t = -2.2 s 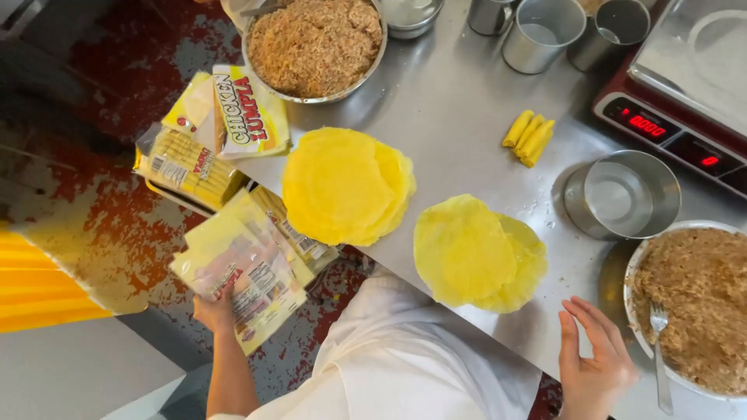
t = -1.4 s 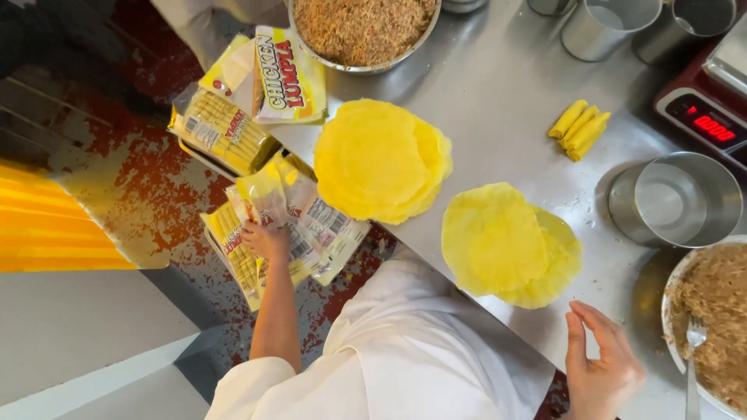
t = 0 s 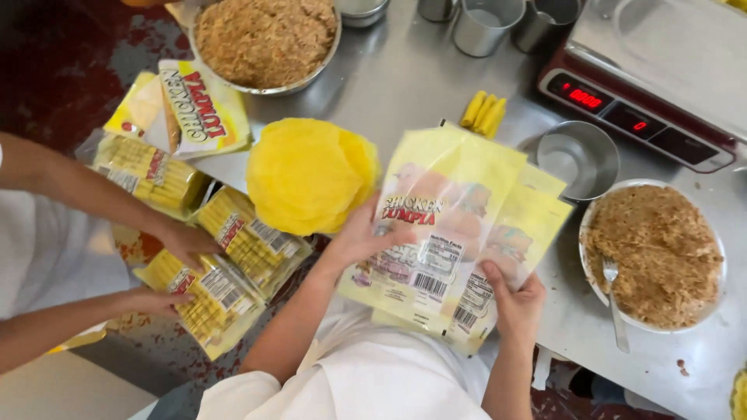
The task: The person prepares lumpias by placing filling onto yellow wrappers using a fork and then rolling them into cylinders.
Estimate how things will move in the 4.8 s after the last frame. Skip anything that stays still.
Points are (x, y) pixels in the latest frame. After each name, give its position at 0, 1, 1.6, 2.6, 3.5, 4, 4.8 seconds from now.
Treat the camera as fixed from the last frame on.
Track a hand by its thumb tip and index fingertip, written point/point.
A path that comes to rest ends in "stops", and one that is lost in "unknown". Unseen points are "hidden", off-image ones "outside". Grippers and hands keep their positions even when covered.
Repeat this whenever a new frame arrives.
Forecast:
bunch of empty chicken lumpia bags: (449, 233) (464, 249) (475, 246) (472, 265) (184, 259) (223, 263) (223, 263)
small pile of yellow wrappers: (387, 197) (387, 197) (387, 197) (387, 197) (438, 222) (439, 221) (266, 144)
left hand: (419, 243)/(404, 202) (417, 256)/(423, 256) (309, 327)/(296, 345) (258, 298)/(242, 304) (187, 265)/(211, 280) (188, 280)/(154, 275) (282, 200)/(291, 178)
right hand: (482, 263)/(496, 259) (488, 260)/(492, 256) (499, 266)/(504, 261) (495, 291)/(506, 265) (480, 217)/(490, 210) (461, 222)/(479, 221) (339, 120)/(342, 110)

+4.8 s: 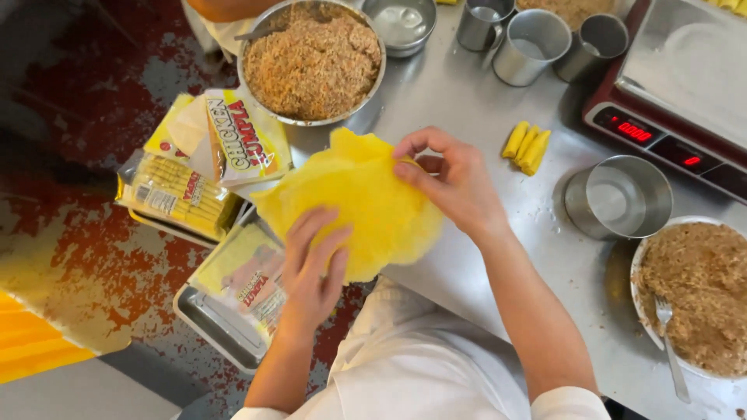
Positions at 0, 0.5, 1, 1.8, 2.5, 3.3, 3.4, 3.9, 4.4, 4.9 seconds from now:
yellow lumpia wrapper: hidden (479, 242) (530, 316) (491, 266) (504, 278) stops
metal fork: (671, 345) (671, 345) (671, 345) (671, 345) (671, 345) (659, 334) (670, 346) (673, 351) (608, 325) (524, 315)
left hand: (340, 247)/(350, 225) (371, 233)/(348, 196) (507, 287)/(507, 267) (516, 311)/(515, 302) (484, 301)/(485, 256) (484, 301)/(487, 253) (484, 302)/(489, 255) (484, 302)/(488, 257) (461, 286)/(453, 278) (461, 287)/(453, 280)
right hand: (397, 165)/(399, 154) (495, 233)/(497, 210) (581, 278)/(586, 251) (567, 222)/(588, 217) (473, 266)/(496, 232) (662, 370)/(666, 358) (684, 391)/(682, 369) (686, 396)/(676, 363) (628, 359)/(623, 342) (547, 334)/(537, 325)

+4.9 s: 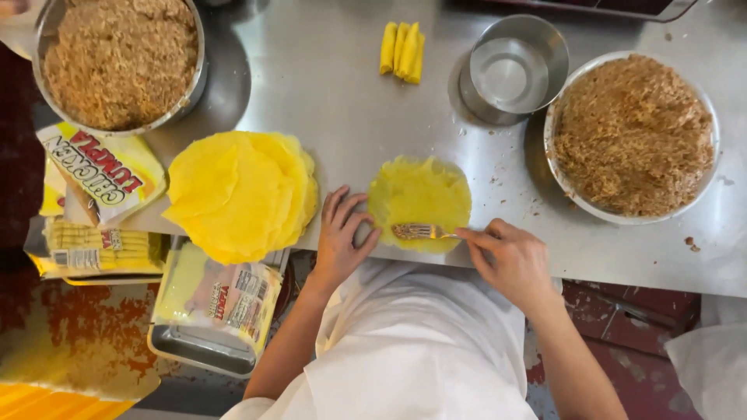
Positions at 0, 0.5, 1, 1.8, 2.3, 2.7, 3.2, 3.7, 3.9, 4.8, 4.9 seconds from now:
yellow lumpia wrapper: (420, 204) (417, 205) (419, 189) (423, 181) (419, 210) (424, 217) (418, 211) (416, 212) (416, 214) (415, 205) (416, 203)
metal fork: (444, 233) (612, 185) (607, 197) stops
left hand: (381, 227)/(371, 223) (416, 245)/(404, 245) (425, 209)/(416, 208) (412, 187)/(406, 184) (386, 236)/(398, 230) (391, 239)/(398, 234) (419, 247)/(434, 233) (398, 238)/(404, 232) (409, 241)/(409, 230) (410, 213)/(407, 208) (412, 202)/(412, 195)
right hand: (472, 242)/(461, 237) (623, 227)/(622, 195) (434, 231)/(434, 224) (434, 205)/(434, 198) (451, 234)/(444, 234) (459, 237)/(447, 235) (444, 233)/(444, 226) (428, 237)/(422, 231) (425, 248)/(422, 233) (423, 220)/(423, 210) (427, 210)/(426, 206)

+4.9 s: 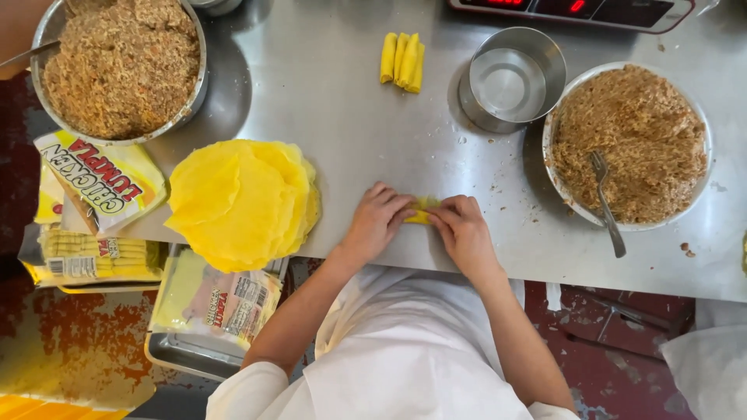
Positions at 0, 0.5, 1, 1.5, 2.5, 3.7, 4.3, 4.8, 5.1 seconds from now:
yellow lumpia wrapper: (420, 211) (423, 205) (419, 215) (399, 141) (393, 59) stops
yellow lumpia wrapper: hidden hidden hidden hidden (235, 199) (419, 194) (428, 215) stops
metal fork: (606, 203) (606, 203) (606, 203) (606, 203) (606, 203) (606, 203) (606, 203) (606, 203) (622, 200)
left hand: (416, 210)/(416, 203) (409, 206)/(423, 185) (418, 226)/(418, 209) (405, 147)/(400, 137) (209, 171)/(214, 170) (452, 254)/(458, 228) (419, 234)/(408, 192) stops
right hand: (431, 217)/(430, 214) (434, 211)/(428, 196) (433, 220)/(431, 207) (439, 199)/(436, 184) (436, 205)/(436, 192) (476, 124)/(497, 106) (420, 198)/(433, 162) (559, 217)/(584, 213) (631, 255)/(621, 226)

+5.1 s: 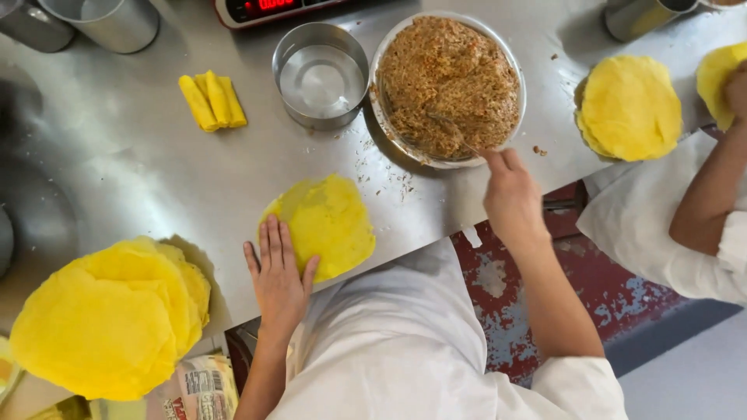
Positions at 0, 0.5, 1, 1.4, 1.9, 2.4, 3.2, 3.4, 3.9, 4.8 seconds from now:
yellow lumpia wrapper: (319, 229) (318, 229) (316, 232) (315, 234) (311, 234) (306, 224) (310, 210) (311, 207) (297, 209) (303, 206)
metal fork: (463, 139) (459, 155) (361, 235) (348, 245) (460, 149) (455, 159) stops
left hand: (317, 255)/(283, 222) (318, 254)/(284, 222) (296, 272)/(280, 262) (306, 281)/(282, 265) (305, 283)/(300, 281) (297, 264)/(296, 256) (293, 237)/(279, 242) (325, 240)/(303, 226) (324, 238)/(318, 226) (318, 233)/(309, 219)
right hand: (497, 179)/(479, 157) (493, 181)/(473, 164) (391, 236)/(377, 231) (371, 235)/(368, 236) (490, 161)/(476, 144) (353, 235)/(343, 231) (338, 218)/(348, 215) (338, 220)/(342, 214) (323, 235)/(320, 211) (321, 208)/(317, 207)

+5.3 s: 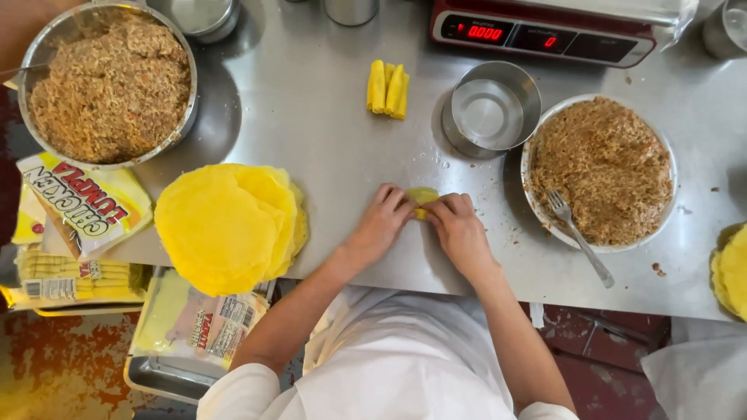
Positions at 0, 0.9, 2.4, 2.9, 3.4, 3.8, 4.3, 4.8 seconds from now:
yellow lumpia wrapper: (421, 204) (423, 196) (364, 87) stops
yellow lumpia wrapper: hidden hidden (225, 228) (227, 228) (385, 244) (390, 224) (421, 182) (408, 221)
left hand: (417, 213)/(415, 209) (412, 207)/(418, 190) (359, 76)/(361, 79) (252, 228)/(248, 221) (361, 225)/(358, 220) (388, 252)/(403, 235) (412, 188)/(410, 182) (414, 264)/(418, 253)
right hand: (427, 214)/(426, 209) (435, 213)/(428, 191) (428, 225)/(422, 214) (429, 226)/(424, 212) (424, 233)/(420, 209) (475, 153)/(487, 132) (465, 127)/(482, 109) (460, 136)/(467, 132)

